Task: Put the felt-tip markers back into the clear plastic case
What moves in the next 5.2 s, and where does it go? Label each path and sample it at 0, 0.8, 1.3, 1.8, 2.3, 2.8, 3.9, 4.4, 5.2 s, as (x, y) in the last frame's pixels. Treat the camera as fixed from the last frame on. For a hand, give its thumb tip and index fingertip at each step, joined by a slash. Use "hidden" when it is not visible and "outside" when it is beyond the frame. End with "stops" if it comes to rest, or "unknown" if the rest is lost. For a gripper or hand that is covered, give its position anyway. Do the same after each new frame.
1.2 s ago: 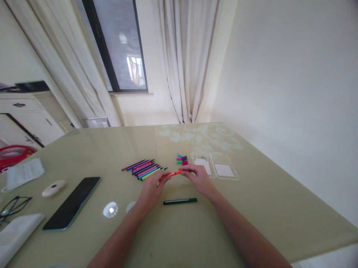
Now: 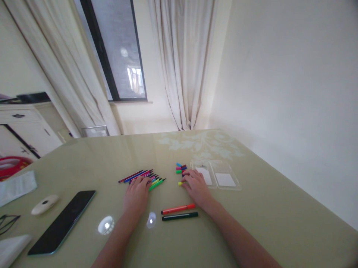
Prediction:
yellow marker: (155, 182) (155, 179) (164, 178) (167, 179) (170, 184) (170, 199) (170, 205) stops
light green marker: (157, 185) (157, 185) (157, 185) (157, 185) (157, 185) (157, 185) (164, 183) (169, 185) (169, 185)
yellow marker cap: (180, 184) (180, 180) (180, 177) (181, 176) (178, 184) hidden hidden hidden hidden
light green marker cap: (179, 172) (179, 172) (179, 172) (179, 172) (179, 172) (179, 172) (179, 177) (176, 182) (176, 184)
left hand: (149, 182)/(151, 182) (149, 182)/(150, 183) (160, 182)/(163, 181) (162, 182)/(165, 182) (168, 186)/(169, 187) (172, 197)/(173, 199) (164, 184)/(163, 184) (167, 186)/(168, 186) (169, 186)/(170, 186)
right hand: (183, 183)/(182, 182) (181, 181)/(180, 180) (181, 178)/(180, 176) (182, 178)/(180, 176) (178, 184)/(177, 182) (183, 174)/(180, 173) (178, 178)/(177, 177) (176, 182)/(175, 181) (175, 183)/(175, 183)

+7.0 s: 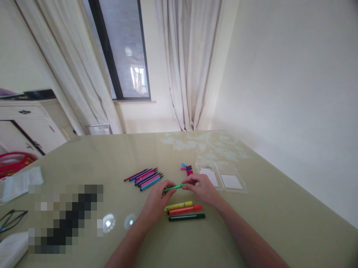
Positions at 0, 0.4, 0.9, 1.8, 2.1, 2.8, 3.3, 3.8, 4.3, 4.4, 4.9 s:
light green marker: (176, 187) (178, 187) (179, 196) (179, 203) stops
light blue marker: (151, 183) (151, 183) (151, 183) (160, 182) (168, 181) (177, 185) (176, 190) (175, 200) stops
pink marker: (150, 181) (150, 181) (150, 181) (150, 181) (150, 181) (150, 181) (153, 182) (156, 182) (167, 178) (172, 182) (176, 183)
light blue marker cap: (183, 165) (183, 165) (183, 165) (189, 178) (186, 178) (185, 183) hidden hidden hidden hidden hidden
pink marker cap: (183, 169) (183, 169) (183, 169) (183, 169) (183, 169) (183, 169) (183, 169) (182, 170) (188, 175) (188, 177) (188, 179)
left hand: (176, 188)/(177, 190) (176, 187)/(178, 191) (179, 194)/(179, 195) (156, 183)/(156, 183) (165, 183)/(165, 182) (174, 188)/(174, 188) (174, 189)/(175, 190) (161, 182)/(163, 181) (162, 181)/(162, 182) (167, 183)/(167, 183) (172, 184)/(171, 186)
right hand: (182, 186)/(182, 186) (183, 185)/(182, 185) (186, 168)/(183, 171) (187, 178)/(184, 176) (185, 179)/(184, 176) (182, 184)/(181, 182) (184, 182)/(183, 184) (182, 170)/(182, 171) (188, 177)/(186, 176) (187, 177)/(185, 176) (186, 179)/(183, 178)

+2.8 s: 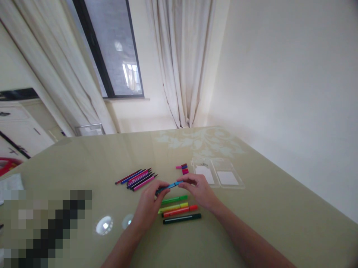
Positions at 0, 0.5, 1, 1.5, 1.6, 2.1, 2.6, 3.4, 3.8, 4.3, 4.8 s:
light blue marker: (171, 186) (170, 191) (169, 202) stops
pink marker: (144, 183) (147, 183) (149, 183) (161, 179) (166, 183) (170, 184) (170, 187) (170, 199) stops
black marker: (142, 181) (142, 181) (142, 181) (142, 181) (142, 181) (142, 181) (142, 181) (151, 180) (158, 180) (162, 183) (165, 186)
pink marker cap: (178, 167) (178, 167) (177, 169) (184, 175) (183, 176) (183, 178) (179, 184) hidden hidden hidden hidden
left hand: (169, 188)/(169, 188) (169, 190)/(170, 191) (156, 182)/(158, 182) (157, 181)/(157, 182) (162, 183)/(162, 184) (167, 185)/(166, 186) (168, 186)/(170, 186) (146, 182)/(146, 182) (156, 181)/(156, 182) (162, 183)/(162, 182) (167, 186)/(169, 185)
right hand: (177, 184)/(176, 182) (180, 182)/(178, 184) (178, 169)/(177, 170) (183, 176)/(181, 175) (182, 177)/(180, 176) (181, 178)/(178, 178) (178, 183)/(176, 183) (191, 175)/(188, 174) (189, 179)/(187, 177) (188, 179)/(188, 179) (180, 182)/(180, 181)

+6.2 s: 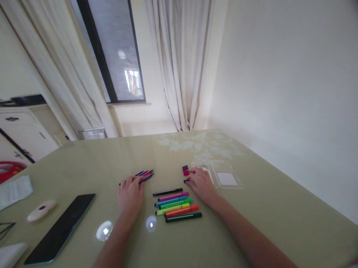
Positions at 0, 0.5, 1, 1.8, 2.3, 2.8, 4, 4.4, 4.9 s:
dark purple marker: (146, 179) (162, 181) (173, 185) (173, 189) (169, 191) stops
magenta marker: (146, 176) (146, 176) (146, 176) (146, 176) (148, 179) (152, 181) (171, 189) stops
magenta marker cap: (186, 173) (186, 173) (186, 173) (186, 174) (189, 180) (186, 177) (179, 186) hidden hidden
left hand: (143, 181)/(145, 177) (158, 183)/(161, 182) (167, 187)/(170, 186) (166, 186)/(169, 189) (143, 181)/(145, 179) (151, 182)/(153, 181) (172, 189)/(175, 190) (169, 186)/(173, 187) (133, 180)/(133, 176)
right hand: (188, 181)/(187, 180) (185, 178)/(184, 177) (181, 183)/(180, 184) (190, 177)/(185, 174) (189, 179)/(187, 179) (184, 179)/(183, 179) (178, 186)/(177, 187) (187, 172)/(184, 171) (189, 163)/(187, 166)

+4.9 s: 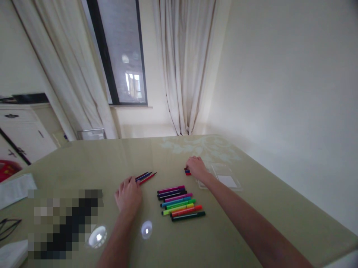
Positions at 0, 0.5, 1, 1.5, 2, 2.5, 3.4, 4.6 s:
brown marker: (141, 176) (144, 177) (178, 179) (184, 181) (181, 181) (174, 185) stops
red marker: (147, 179) (147, 179) (147, 179) (147, 179) (147, 179) (155, 174) (174, 181) (170, 182)
brown marker cap: (187, 167) (192, 176) (188, 177) (188, 181) hidden hidden hidden hidden
left hand: (137, 181)/(137, 178) (136, 180)/(138, 179) (169, 183)/(171, 181) (173, 186)/(175, 185) (171, 184)/(173, 184) (153, 180)/(154, 179) (164, 181)/(166, 180) (164, 182)/(166, 183)
right hand: (190, 166)/(188, 169) (190, 177)/(189, 176) (189, 179)/(187, 177) (187, 182)/(185, 182) (187, 182)/(186, 179) (191, 182)/(188, 179) (189, 179)/(185, 178) (190, 174)/(186, 171)

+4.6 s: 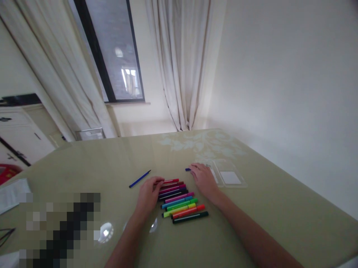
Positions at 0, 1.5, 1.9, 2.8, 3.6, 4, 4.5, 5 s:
light blue marker: (177, 203) (177, 203) (177, 203) (177, 203) (181, 202) (184, 202) (182, 203) (182, 205)
brown marker: (172, 185) (172, 185) (172, 185) (178, 184) (177, 185) (179, 185) (177, 185) (177, 188)
dark blue marker: (140, 179) (175, 178) (176, 180) (178, 179) (178, 179) (179, 179) (177, 180) (177, 182)
dark blue marker cap: (188, 170) (184, 176) hidden hidden hidden hidden hidden hidden
left hand: (163, 181)/(166, 181) (166, 181)/(168, 181) (166, 181)/(167, 181) (177, 194)/(171, 179) (169, 178)/(168, 170) (170, 179)/(169, 172) (166, 174)/(168, 169) (165, 176)/(168, 171)
right hand: (191, 172)/(187, 168) (187, 175)/(183, 175) (184, 178)/(181, 179) (193, 169)/(189, 166) (178, 177)/(178, 172) (179, 176)/(178, 171) (178, 176)/(177, 171) (177, 178)/(176, 178)

